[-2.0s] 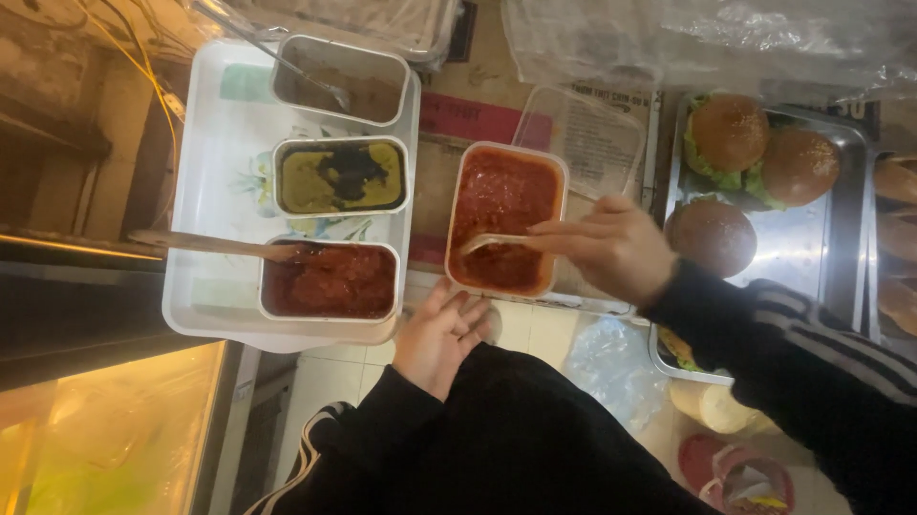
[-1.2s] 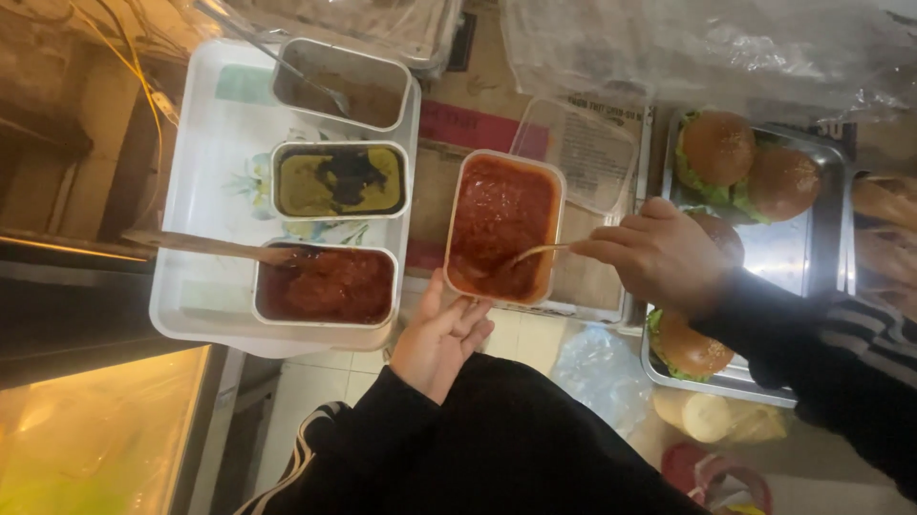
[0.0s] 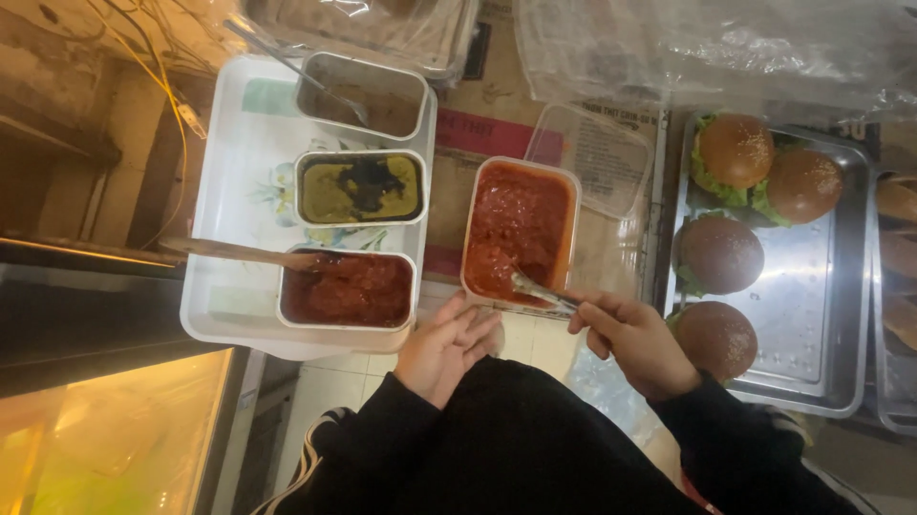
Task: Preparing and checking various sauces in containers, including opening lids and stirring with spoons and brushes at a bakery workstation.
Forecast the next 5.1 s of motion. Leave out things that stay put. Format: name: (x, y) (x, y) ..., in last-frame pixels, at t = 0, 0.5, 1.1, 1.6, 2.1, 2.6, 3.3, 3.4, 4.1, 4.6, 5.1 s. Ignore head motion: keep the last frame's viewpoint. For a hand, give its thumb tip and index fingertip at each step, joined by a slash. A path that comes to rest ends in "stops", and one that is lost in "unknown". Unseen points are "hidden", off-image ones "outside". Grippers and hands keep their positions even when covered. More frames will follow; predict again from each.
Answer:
metal spoon: (549, 296) (576, 283) (574, 280) (414, 288) (386, 310) (431, 279) (416, 302) (415, 299) (414, 293) (418, 291) (420, 287)
left hand: (474, 339)/(466, 286) (427, 363)/(450, 318) (410, 372)/(430, 326) (361, 386)/(368, 330) (372, 380)/(376, 326) (384, 379)/(390, 321) (384, 378)/(390, 323) (385, 377)/(390, 320) (378, 373)/(384, 316) (375, 359)/(377, 320) (354, 318)/(354, 331)
right hand: (585, 309)/(568, 295) (611, 299)/(595, 284) (608, 296)/(593, 278) (476, 318)/(451, 292) (440, 329)/(407, 333) (482, 315)/(468, 293) (476, 339)/(483, 339) (465, 336)/(478, 341) (462, 331)/(479, 333) (467, 329)/(484, 337) (470, 328)/(484, 332)

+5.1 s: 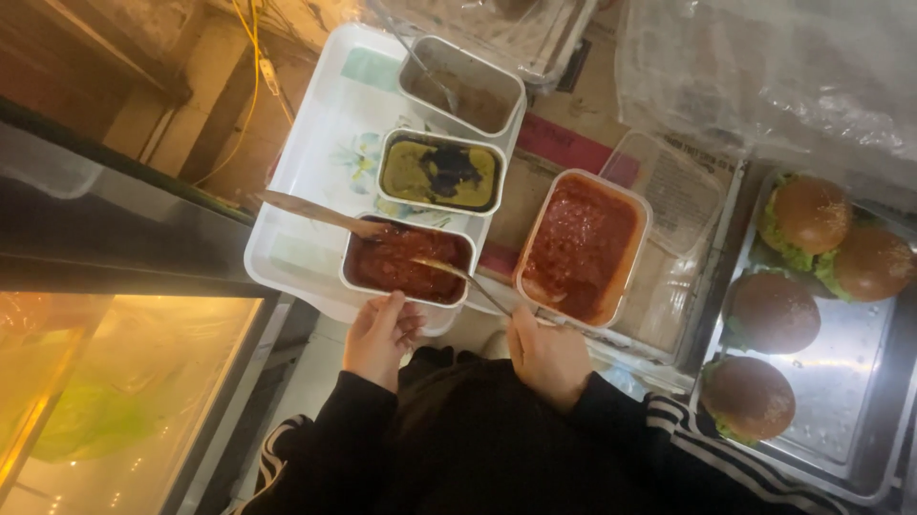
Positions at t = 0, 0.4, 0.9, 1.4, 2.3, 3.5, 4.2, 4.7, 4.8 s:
metal spoon: (467, 278) (462, 283) (461, 281) (506, 139) (401, 141) stops
left hand: (401, 293)/(397, 306) (402, 293)/(393, 308) (400, 295)/(398, 304) (402, 308)/(403, 304) (361, 334)/(368, 305) (390, 366)/(395, 340) (385, 357)/(389, 338) (369, 370)/(375, 344) (375, 365)/(380, 338)
right hand: (508, 328)/(520, 335) (504, 331)/(518, 337) (503, 329)/(517, 333) (561, 156)/(545, 178) (470, 208)/(458, 190) (487, 311)/(493, 252) (489, 307)/(491, 254) (509, 324)/(490, 293) (529, 324)/(505, 294)

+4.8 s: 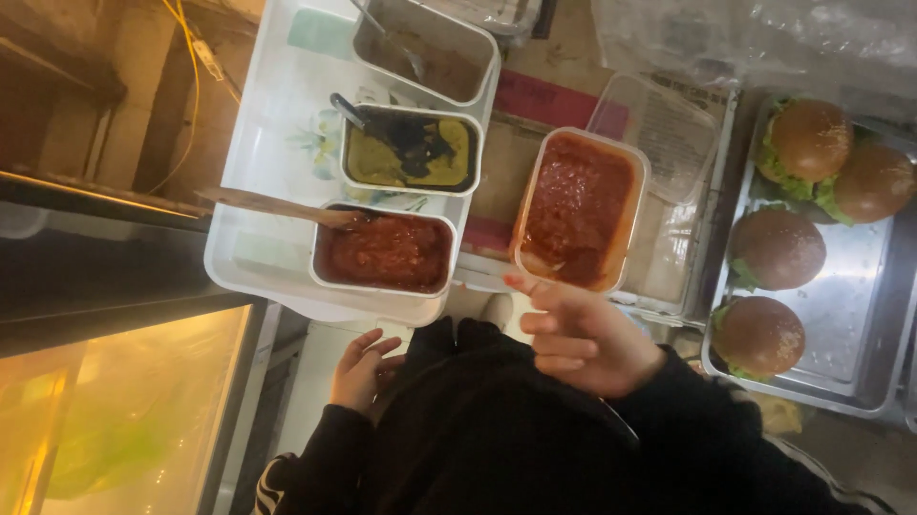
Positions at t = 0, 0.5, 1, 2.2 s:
left hand: (379, 361)/(379, 331) (411, 359)/(414, 333) (420, 362)/(422, 335) (409, 379)/(411, 352)
right hand: (534, 306)/(504, 277) (552, 333)/(567, 263) (493, 340)/(470, 306) (472, 319)/(454, 287)

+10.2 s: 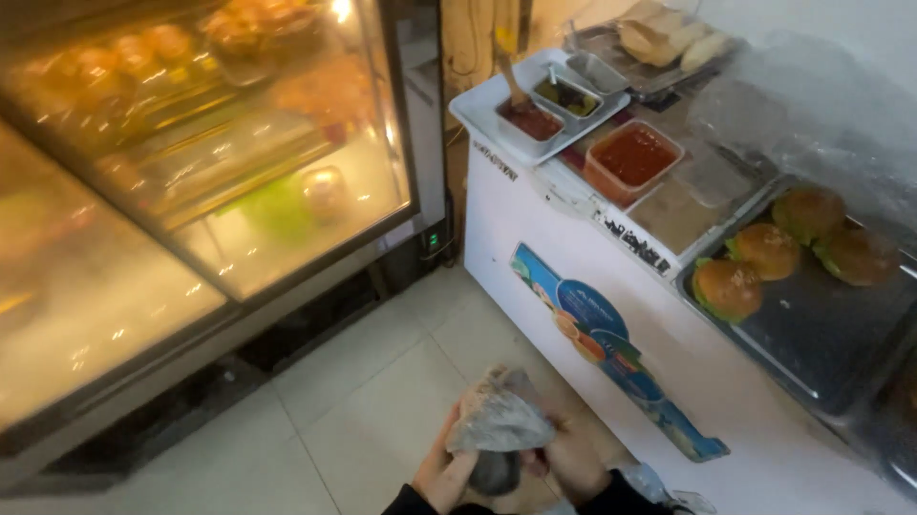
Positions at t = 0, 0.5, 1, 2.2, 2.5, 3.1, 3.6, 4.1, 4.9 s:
grey cloth: (500, 418) (474, 278) (497, 245) (572, 195) (568, 196) (546, 218) (541, 208) (553, 207) (551, 231)
left hand: (483, 430)/(482, 391) (458, 265)/(466, 265) (491, 248)/(487, 249) (547, 239)/(543, 245) (548, 220)/(553, 227) (527, 238)/(524, 250) (537, 229)/(533, 242) (537, 218)/(539, 232) (528, 215)/(531, 229)
right hand: (529, 433)/(527, 434) (458, 296)/(457, 312) (509, 263)/(513, 263) (558, 187)/(562, 180) (557, 199)/(561, 186) (557, 210)/(554, 206) (535, 195)/(547, 188) (547, 183)/(569, 210) (556, 241)/(567, 249)

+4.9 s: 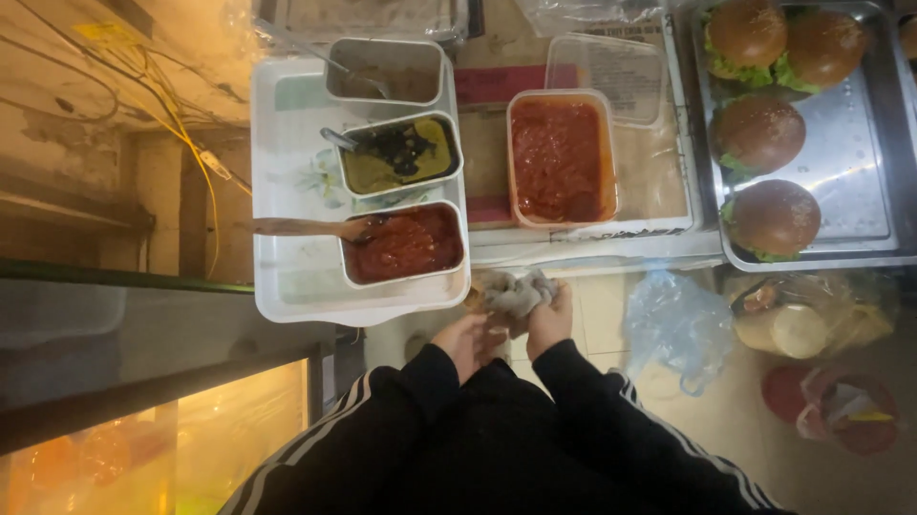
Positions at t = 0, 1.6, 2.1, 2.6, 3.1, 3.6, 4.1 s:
grey cloth: (516, 293) (637, 432) (769, 432) outside outside outside hidden
left hand: (488, 315)/(498, 315) (645, 449)/(650, 435) unknown
right hand: (524, 291)/(542, 288) (660, 444)/(679, 454) unknown

